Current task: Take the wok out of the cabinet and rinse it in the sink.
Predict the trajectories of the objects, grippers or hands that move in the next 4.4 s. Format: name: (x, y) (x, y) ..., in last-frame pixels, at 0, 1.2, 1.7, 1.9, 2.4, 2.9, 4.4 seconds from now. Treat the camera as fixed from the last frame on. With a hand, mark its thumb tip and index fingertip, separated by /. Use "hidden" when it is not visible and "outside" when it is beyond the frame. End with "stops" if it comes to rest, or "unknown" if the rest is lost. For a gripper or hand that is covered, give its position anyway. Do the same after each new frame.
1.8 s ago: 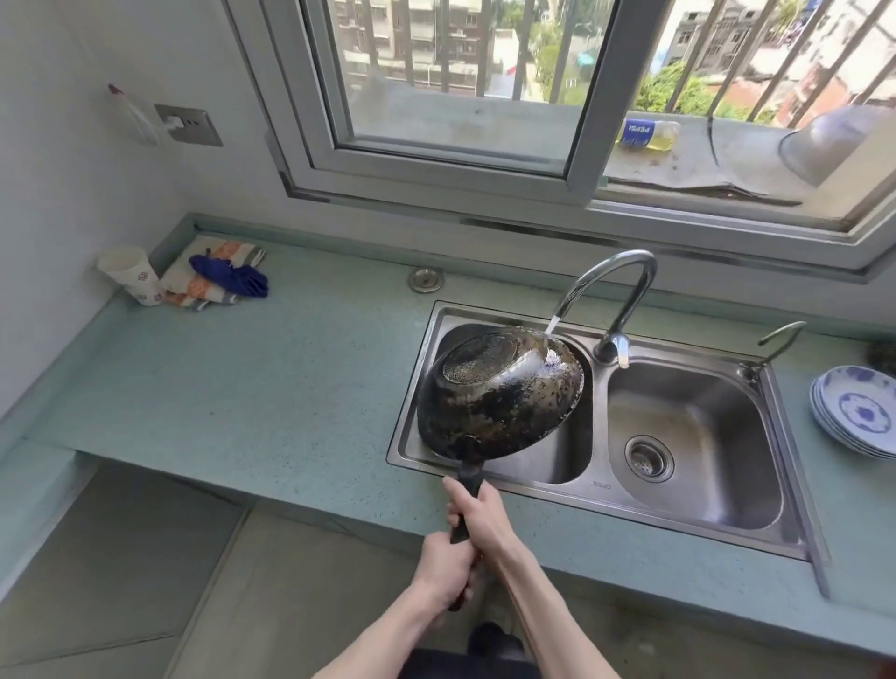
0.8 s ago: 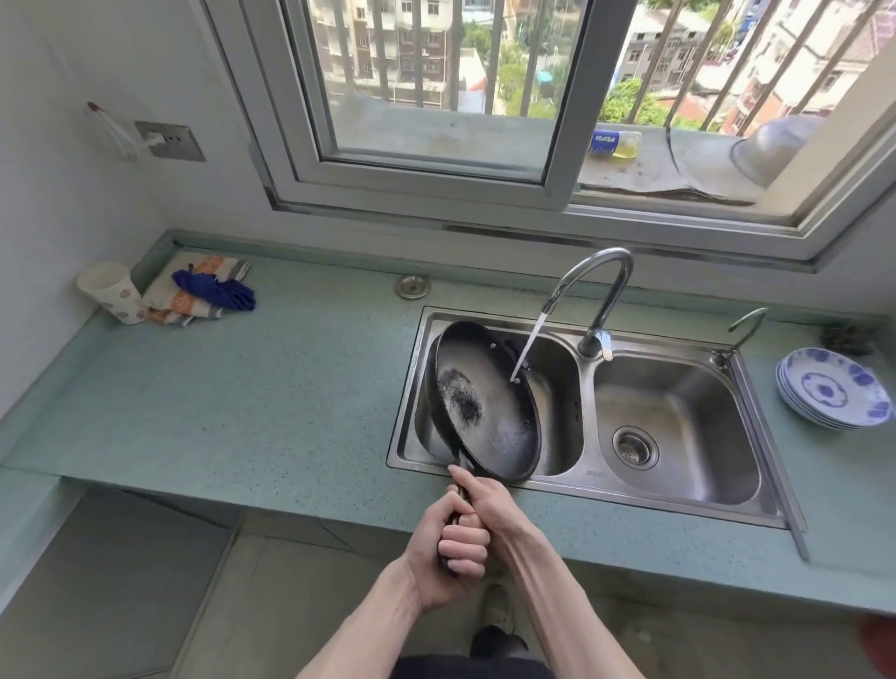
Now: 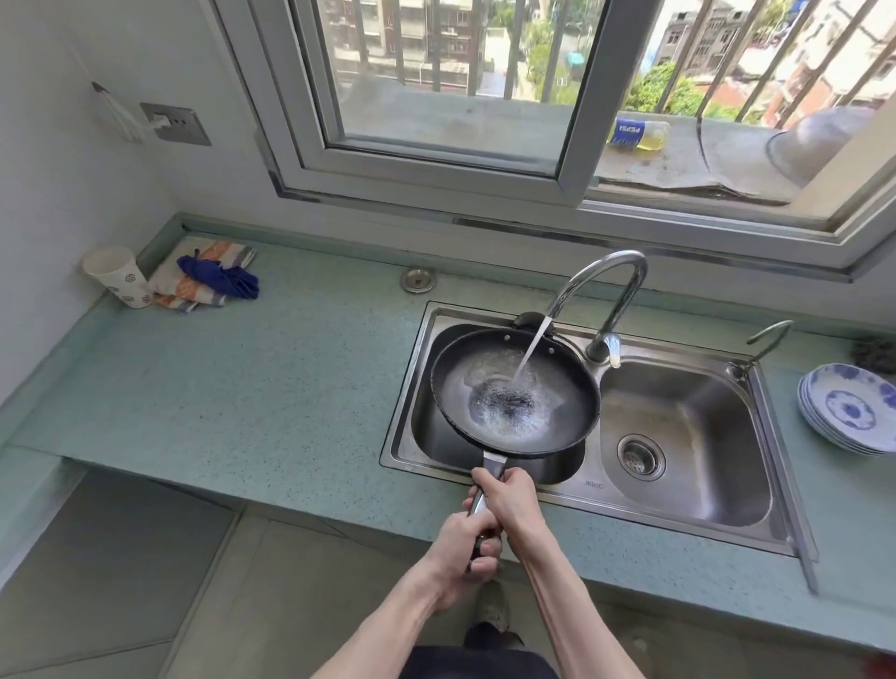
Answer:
black wok with long handle: (514, 393) (508, 381) (514, 383) (515, 383) (516, 382) (506, 361) (501, 355)
left hand: (494, 526)/(487, 528) (508, 502)/(509, 521) (511, 501)/(515, 521) (516, 495)/(517, 519) (514, 497)/(527, 533) (511, 491)/(508, 496) (495, 492)/(485, 504)
right hand: (474, 479)/(479, 492) (618, 391)/(623, 357) (605, 415)/(599, 370) (587, 417)/(588, 426) (474, 461)/(486, 475) (469, 453)/(495, 461) (459, 456)/(490, 465)

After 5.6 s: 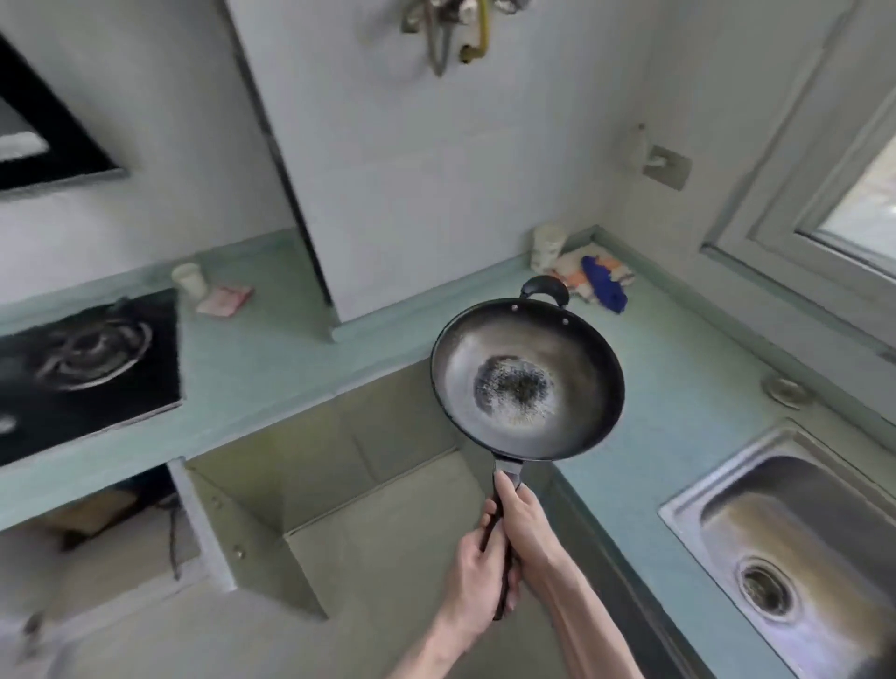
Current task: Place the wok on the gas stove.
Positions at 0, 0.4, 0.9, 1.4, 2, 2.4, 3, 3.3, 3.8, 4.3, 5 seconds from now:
black wok with long handle: (526, 379) (359, 377) (173, 393) (15, 399) outside outside outside outside outside stops
left hand: (503, 521)/(513, 570) (357, 520)/(374, 553) (183, 540)/(218, 558) (2, 532)/(39, 552) outside outside outside outside outside outside outside
right hand: (497, 477)/(498, 503) (347, 483)/(352, 504) (170, 510)/(187, 533) outside/(2, 528) outside outside outside outside outside outside outside

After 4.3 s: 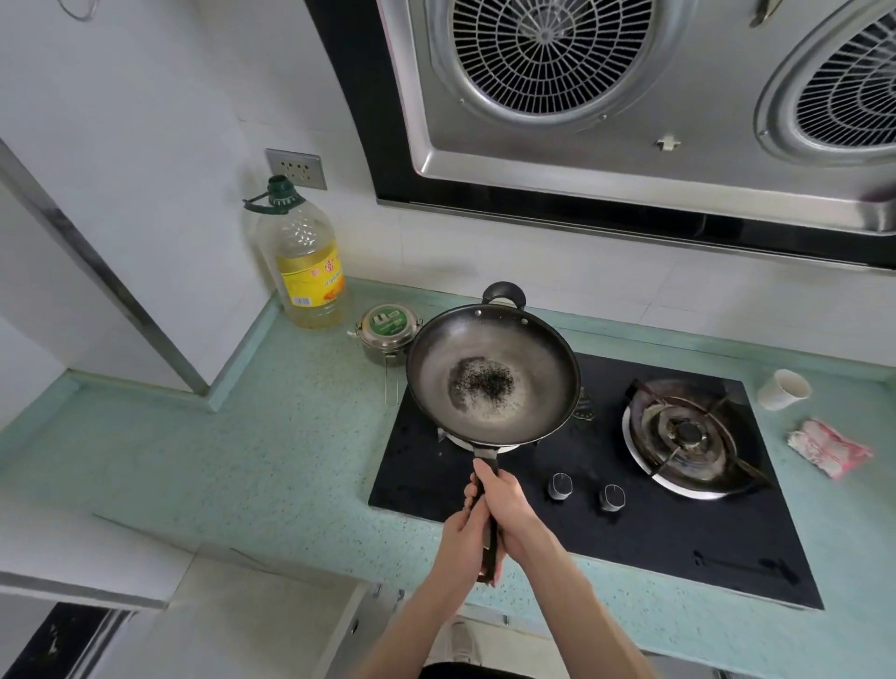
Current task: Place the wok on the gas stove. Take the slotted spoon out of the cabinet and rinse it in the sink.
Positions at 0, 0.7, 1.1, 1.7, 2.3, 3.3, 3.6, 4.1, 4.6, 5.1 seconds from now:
long steel spatula-shaped spoon: (518, 574) (518, 574) (518, 574) (518, 574) (518, 574) (511, 574) (508, 631) outside outside outside
left hand: (487, 499)/(504, 525) (443, 543)/(453, 548) (480, 656)/(472, 628) outside outside (477, 637)/(473, 622) (483, 675)/(487, 670) outside outside outside
right hand: (473, 465)/(473, 482) (522, 526)/(525, 510) (574, 659)/(581, 618) outside outside (519, 600)/(514, 601) (529, 664)/(522, 669) outside outside outside

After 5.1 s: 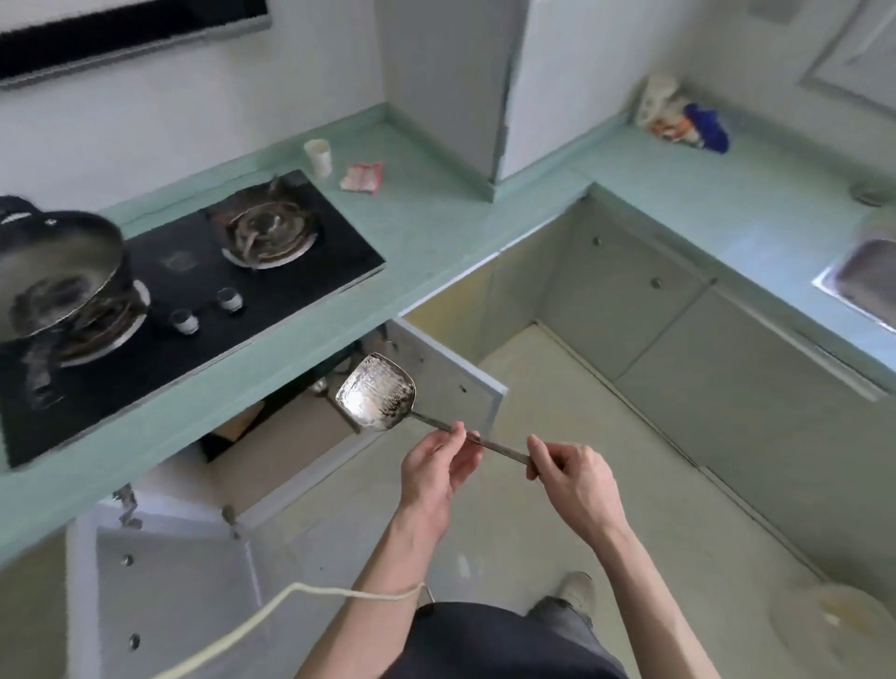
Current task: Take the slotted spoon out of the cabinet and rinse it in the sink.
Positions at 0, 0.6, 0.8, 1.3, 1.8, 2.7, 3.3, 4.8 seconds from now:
long steel spatula-shaped spoon: (430, 421) (800, 356) outside outside outside outside outside outside
left hand: (467, 431)/(465, 429) (783, 382)/(778, 385) (873, 378)/(866, 381) outside outside outside outside outside
right hand: (533, 438)/(536, 482) (880, 415)/(880, 461) outside outside outside outside outside outside

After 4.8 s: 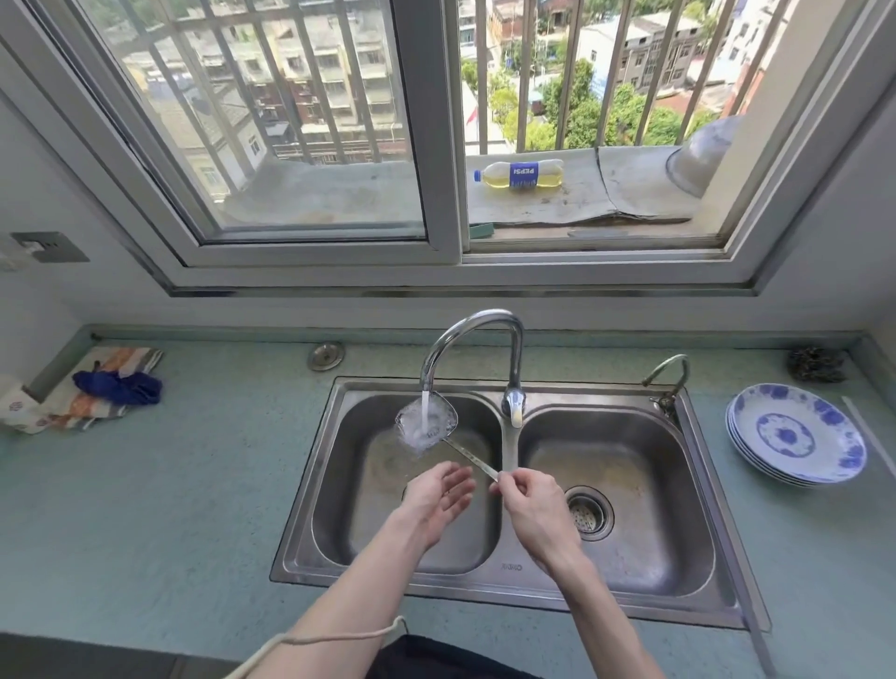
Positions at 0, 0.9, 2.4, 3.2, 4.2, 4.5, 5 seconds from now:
long steel spatula-shaped spoon: (461, 449) (440, 433) (453, 464) (453, 448) (437, 453) (435, 462) (432, 454)
left hand: (455, 465)/(463, 469) (439, 430)/(443, 435) (434, 482)/(444, 430) (415, 454)/(447, 430) (436, 477)/(436, 419) (434, 491)/(440, 437) (435, 489)/(439, 436)
right hand: (501, 474)/(492, 499) (487, 473)/(473, 497) (517, 481)/(535, 528) (502, 468)/(511, 503) (480, 480)/(498, 516) (476, 485)/(493, 517) (472, 479)/(488, 516)

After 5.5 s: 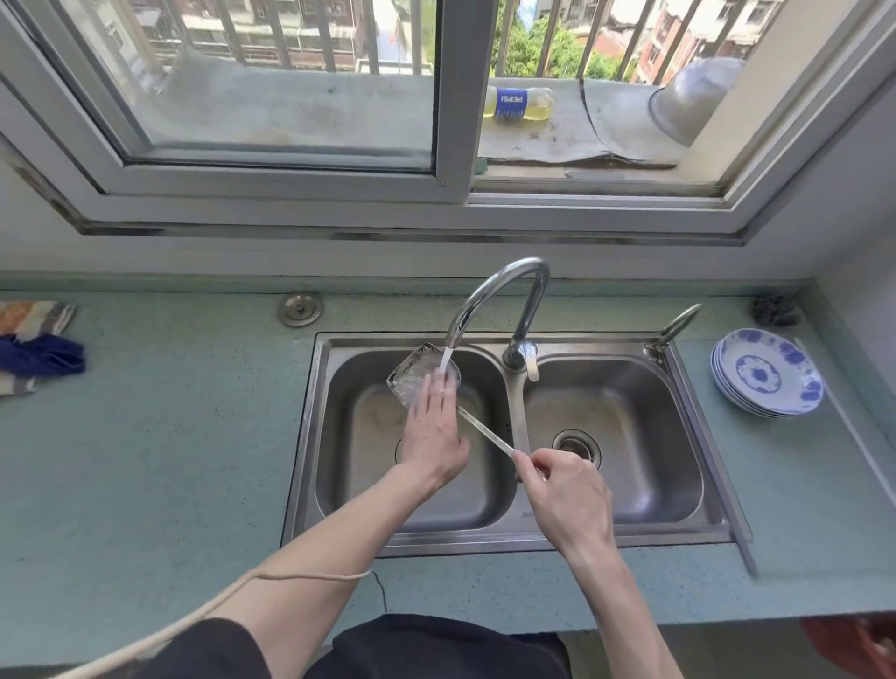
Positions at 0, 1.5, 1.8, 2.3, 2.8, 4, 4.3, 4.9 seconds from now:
long steel spatula-shaped spoon: (469, 417) (457, 412) (464, 401) (468, 402) (470, 397) (435, 357) (431, 347) (414, 339)
left hand: (463, 435)/(450, 375) (425, 406)/(421, 349) (433, 418)/(431, 364) (408, 413)/(433, 365) (454, 430)/(453, 379) (413, 388)/(415, 337) (444, 406)/(439, 348) (460, 363)/(464, 361)
right hand: (519, 446)/(529, 483) (517, 443)/(523, 478) (519, 435)/(522, 465) (523, 438)/(527, 471) (522, 431)/(529, 465) (499, 393)/(495, 423) (493, 382)/(486, 408) (468, 376)/(470, 401)

